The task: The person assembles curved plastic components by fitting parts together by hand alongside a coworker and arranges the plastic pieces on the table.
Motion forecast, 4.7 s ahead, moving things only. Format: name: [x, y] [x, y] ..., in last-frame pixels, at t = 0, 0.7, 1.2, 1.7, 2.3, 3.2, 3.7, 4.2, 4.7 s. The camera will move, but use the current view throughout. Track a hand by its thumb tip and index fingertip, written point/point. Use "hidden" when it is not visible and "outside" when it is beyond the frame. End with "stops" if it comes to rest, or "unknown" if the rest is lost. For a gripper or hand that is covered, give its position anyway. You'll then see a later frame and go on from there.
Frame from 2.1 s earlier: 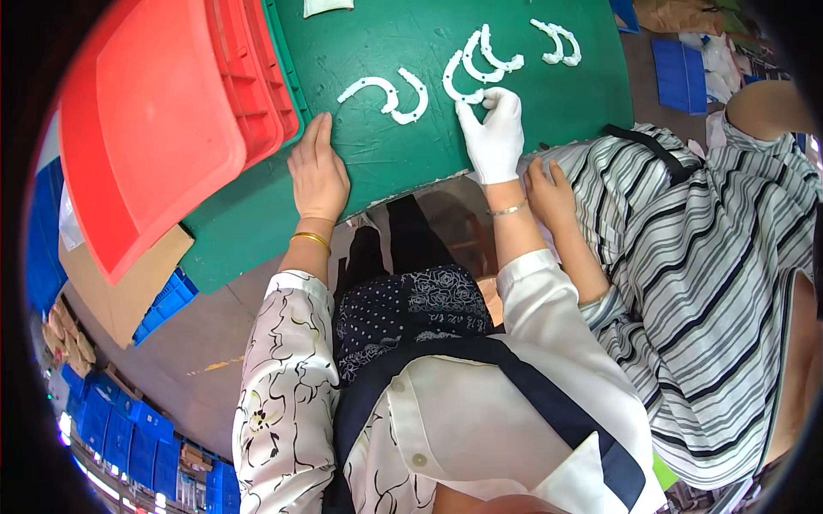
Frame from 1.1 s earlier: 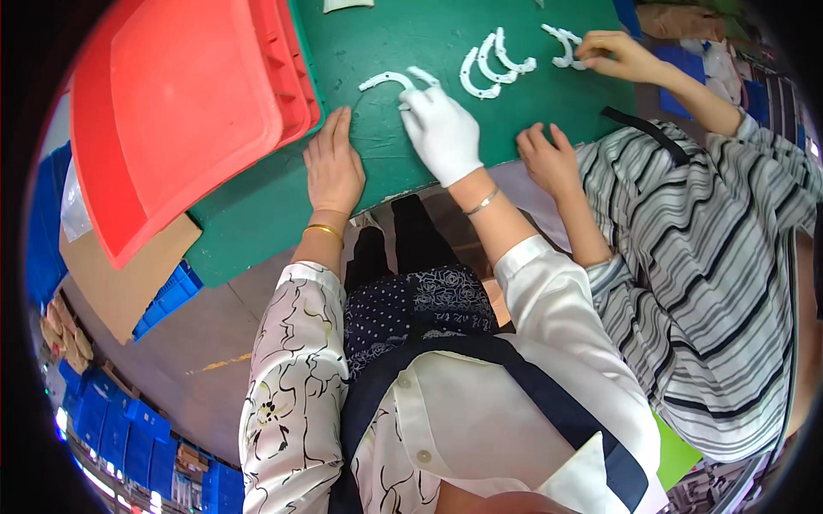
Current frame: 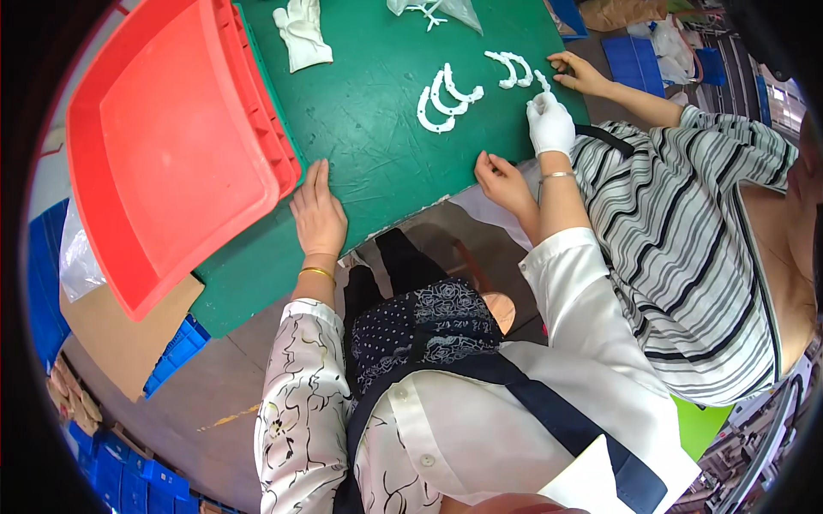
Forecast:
right hand: [532, 105]/[538, 103] [531, 114]/[544, 112] [534, 116]/[539, 108] [496, 106]/[497, 92] [509, 95]/[520, 85] [427, 256]/[426, 251] [440, 253]/[439, 251] stops

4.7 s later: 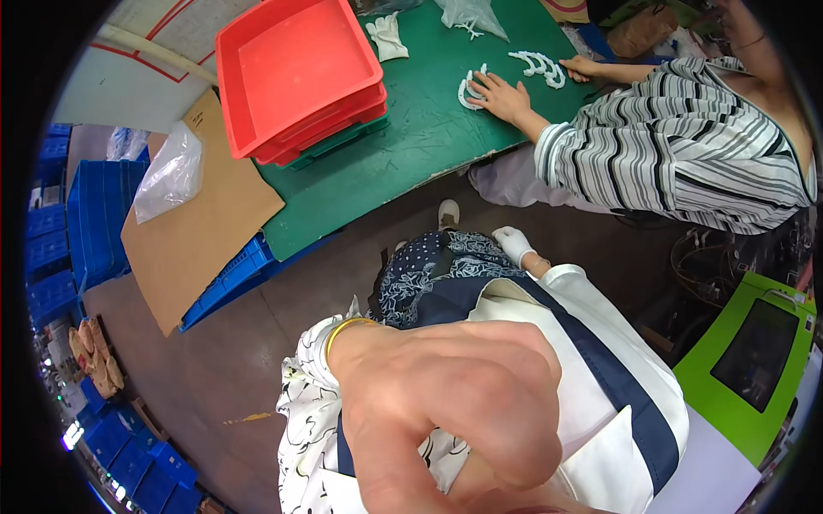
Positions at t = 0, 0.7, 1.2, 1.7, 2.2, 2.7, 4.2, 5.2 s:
left hand: outside outside [429, 260]/[432, 252] [367, 250]/[360, 245] [391, 263]/[398, 275] [389, 312]/[392, 298] [364, 278]/[366, 284] [364, 290]/[367, 293]
right hand: [494, 232]/[493, 235] [494, 231]/[492, 234] [495, 230]/[493, 232] [493, 227]/[492, 229] [495, 224]/[494, 228] [492, 119]/[498, 107] [494, 126]/[499, 114] [492, 127]/[496, 116]

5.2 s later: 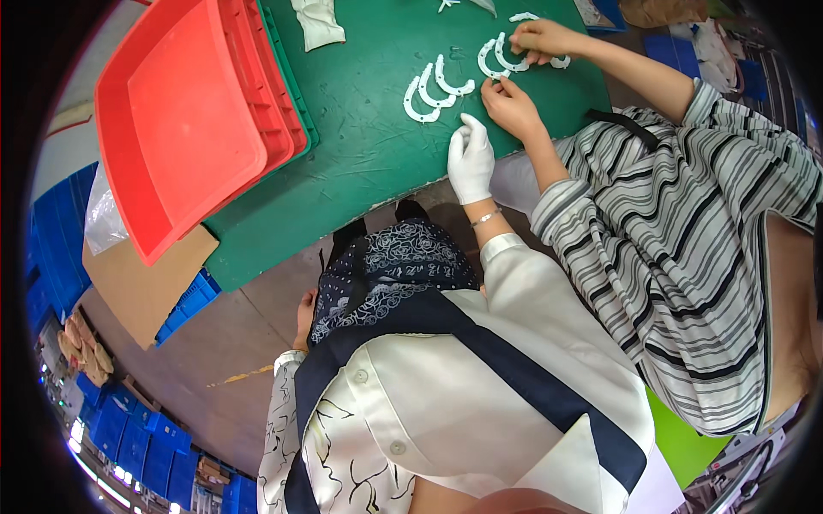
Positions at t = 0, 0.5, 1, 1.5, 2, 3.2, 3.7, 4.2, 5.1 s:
left hand: [316, 290]/[320, 290] [316, 289]/[321, 288] [317, 286]/[323, 286] [316, 286]/[321, 286] [315, 285]/[320, 286] [314, 288]/[320, 285] [318, 288]/[322, 286] [318, 287]/[321, 286] [323, 271]/[328, 275]
right hand: [459, 132]/[465, 117] [459, 133]/[468, 116] [461, 132]/[469, 116] [461, 132]/[468, 116] [461, 132]/[468, 117] [460, 131]/[467, 116] [461, 132]/[468, 117] [462, 131]/[469, 117] [511, 76]/[521, 66]

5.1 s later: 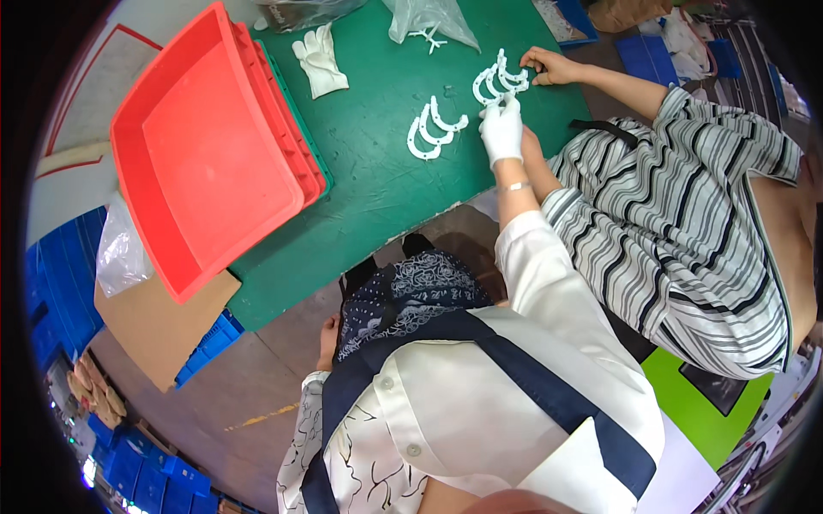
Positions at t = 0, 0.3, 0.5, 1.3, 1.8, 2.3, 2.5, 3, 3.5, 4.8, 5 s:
left hand: [338, 309]/[343, 313] [330, 318]/[335, 319] [330, 311]/[336, 312] [330, 312]/[335, 313] [324, 312]/[332, 313] [325, 313]/[332, 314] [325, 317]/[332, 318] [324, 317]/[332, 318] [330, 311]/[334, 313] [319, 296]/[322, 296] [319, 296]/[322, 296]
right hand: [493, 104]/[501, 93] [475, 117]/[479, 106] [482, 121]/[487, 108] [506, 105]/[520, 94] [511, 106]/[521, 91] [507, 102]/[518, 88] [505, 98]/[513, 84] [506, 92]/[516, 81] [465, 138]/[473, 118] [440, 197]/[444, 173] [440, 198]/[444, 173]

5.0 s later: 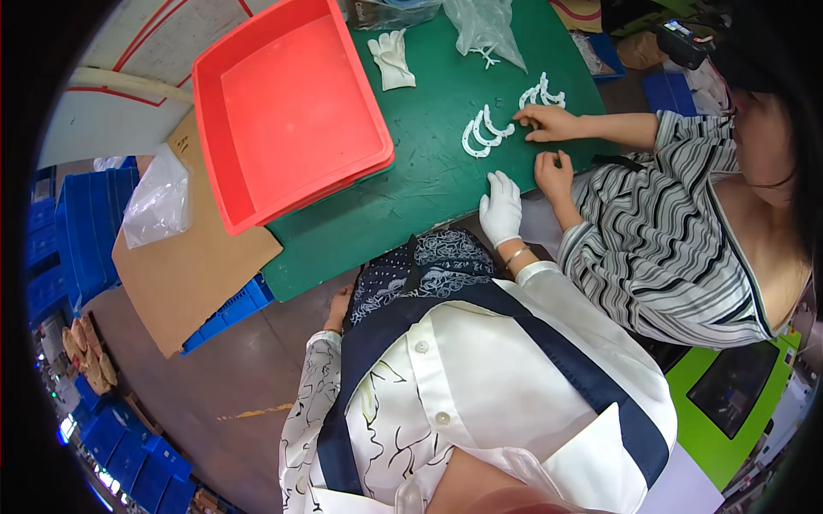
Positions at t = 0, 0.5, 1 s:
right hand: [486, 197]/[493, 175] [484, 195]/[490, 173] [529, 131]/[550, 118]

